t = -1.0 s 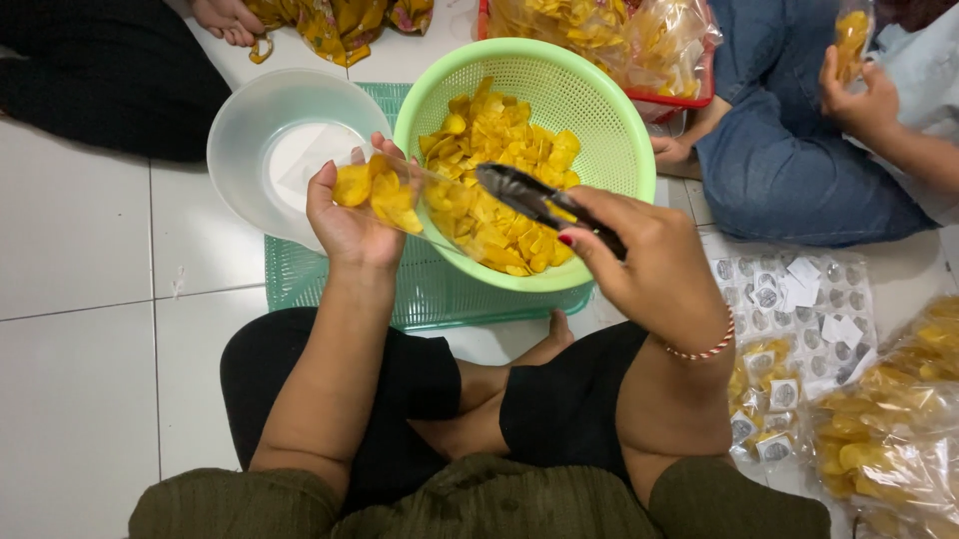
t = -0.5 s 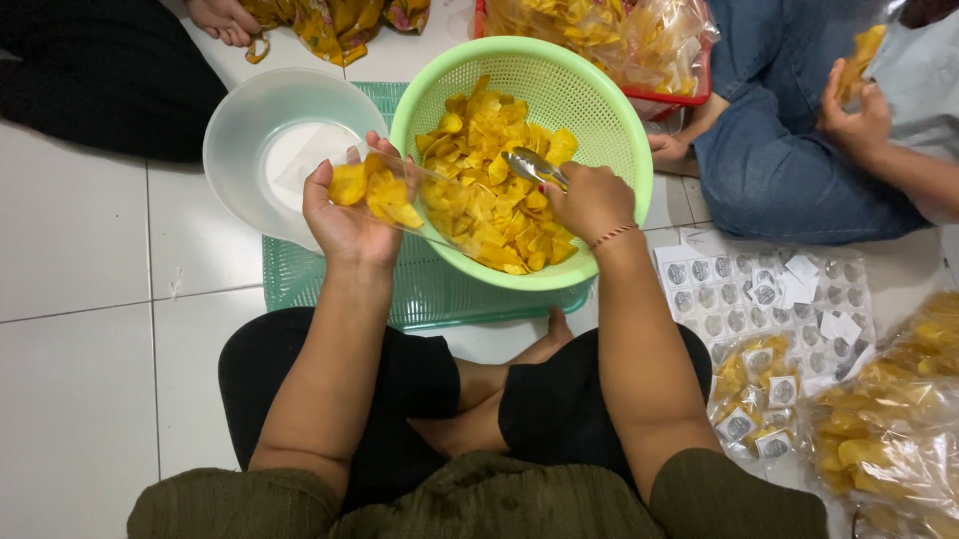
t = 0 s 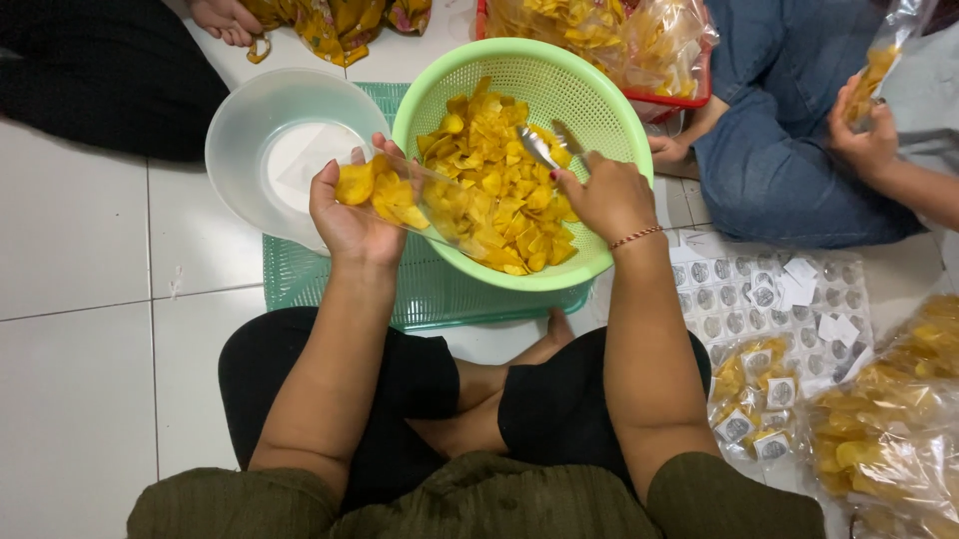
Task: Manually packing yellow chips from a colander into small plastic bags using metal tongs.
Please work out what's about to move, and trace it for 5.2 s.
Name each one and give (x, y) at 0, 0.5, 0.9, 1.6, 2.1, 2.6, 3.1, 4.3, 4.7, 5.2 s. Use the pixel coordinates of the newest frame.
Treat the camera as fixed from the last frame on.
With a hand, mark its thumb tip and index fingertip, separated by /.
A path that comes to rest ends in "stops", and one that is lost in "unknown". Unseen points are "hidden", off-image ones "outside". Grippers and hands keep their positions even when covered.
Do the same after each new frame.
metal tongs: (557, 153) (517, 179) (550, 152) (554, 177) (554, 172) (557, 166) (540, 187) (552, 186) (540, 199) (573, 180)
right hand: (559, 175)/(582, 172) (528, 189)/(554, 193) (562, 178)/(561, 166) (566, 194)/(560, 164) (569, 189)/(558, 161) (567, 190)/(567, 160) (554, 199)/(556, 194) (567, 204)/(570, 188) (557, 210)/(558, 190) (596, 200)/(584, 174)

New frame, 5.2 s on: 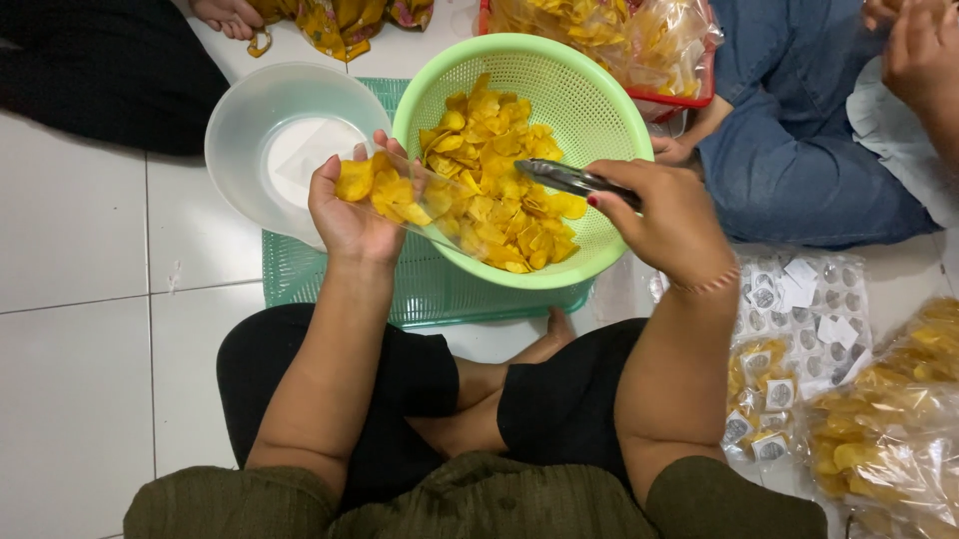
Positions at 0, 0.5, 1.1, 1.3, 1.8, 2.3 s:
metal tongs: (575, 181) (539, 208) (553, 185) (542, 197) (554, 196) (570, 182)
right hand: (598, 201)/(586, 175) (560, 231)/(550, 188) (571, 205)/(575, 186) (555, 211)/(564, 187) (572, 207)/(569, 190) (596, 203)/(591, 179)

